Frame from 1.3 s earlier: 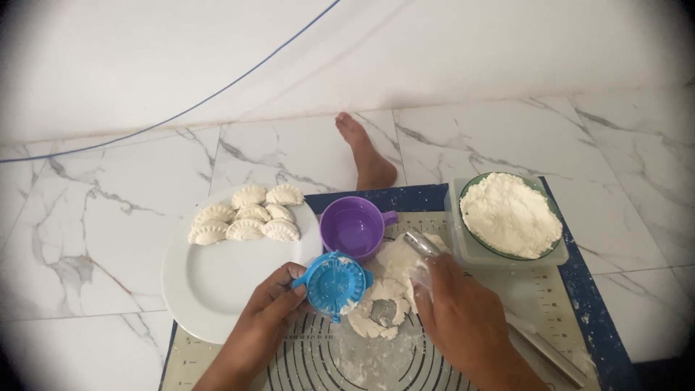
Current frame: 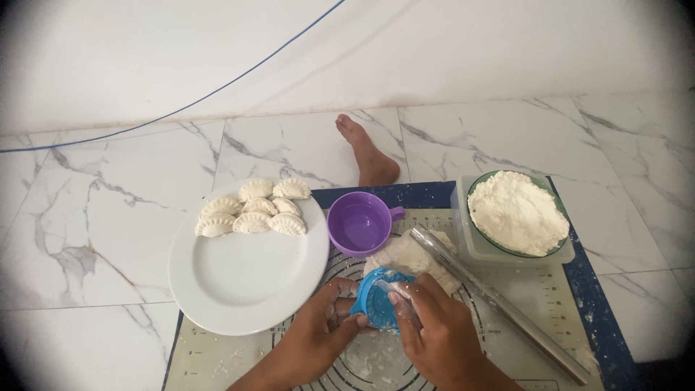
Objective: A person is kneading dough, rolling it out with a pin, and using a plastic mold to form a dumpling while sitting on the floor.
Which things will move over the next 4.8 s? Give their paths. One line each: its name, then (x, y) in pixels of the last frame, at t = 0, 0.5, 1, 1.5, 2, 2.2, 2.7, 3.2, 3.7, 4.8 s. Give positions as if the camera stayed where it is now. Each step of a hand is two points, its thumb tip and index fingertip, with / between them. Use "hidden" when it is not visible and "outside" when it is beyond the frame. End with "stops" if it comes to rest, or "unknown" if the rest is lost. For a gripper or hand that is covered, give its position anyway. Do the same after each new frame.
blue plastic dumpling mold: (382, 298) (382, 296) (384, 294) (386, 294) (383, 289) (380, 284) (380, 283) (375, 278) (374, 276) (381, 285)
small pale scraping knife: (404, 295) (403, 297) (404, 300) (411, 298) (398, 313) (396, 317) (399, 318) (407, 313) (419, 298) (415, 306)
left hand: (362, 321)/(366, 293) (368, 320)/(369, 295) (369, 327)/(366, 304) (370, 326)/(366, 303) (366, 323)/(366, 301) (362, 317)/(361, 297) (362, 313)/(360, 295) (358, 310)/(355, 287) (352, 300)/(355, 283) (357, 313)/(356, 294)
right hand: (397, 307)/(396, 291) (397, 306)/(398, 292) (392, 307)/(389, 295) (397, 300)/(398, 291) (387, 316)/(380, 303) (386, 321)/(382, 311) (395, 321)/(390, 310) (400, 315)/(398, 308) (414, 306)/(408, 294) (405, 312)/(396, 299)

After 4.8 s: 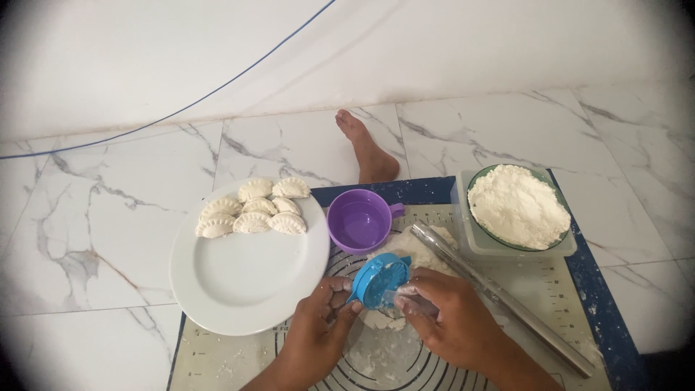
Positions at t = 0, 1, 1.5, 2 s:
blue plastic dumpling mold: (380, 281) (381, 281) (379, 280) (358, 277)
left hand: (356, 310)/(356, 291) (360, 311)/(356, 293) (357, 311)/(354, 293) (329, 287)/(340, 274)
right hand: (405, 308)/(396, 296) (400, 313)/(393, 302) (397, 317)/(386, 303) (404, 313)/(416, 295)

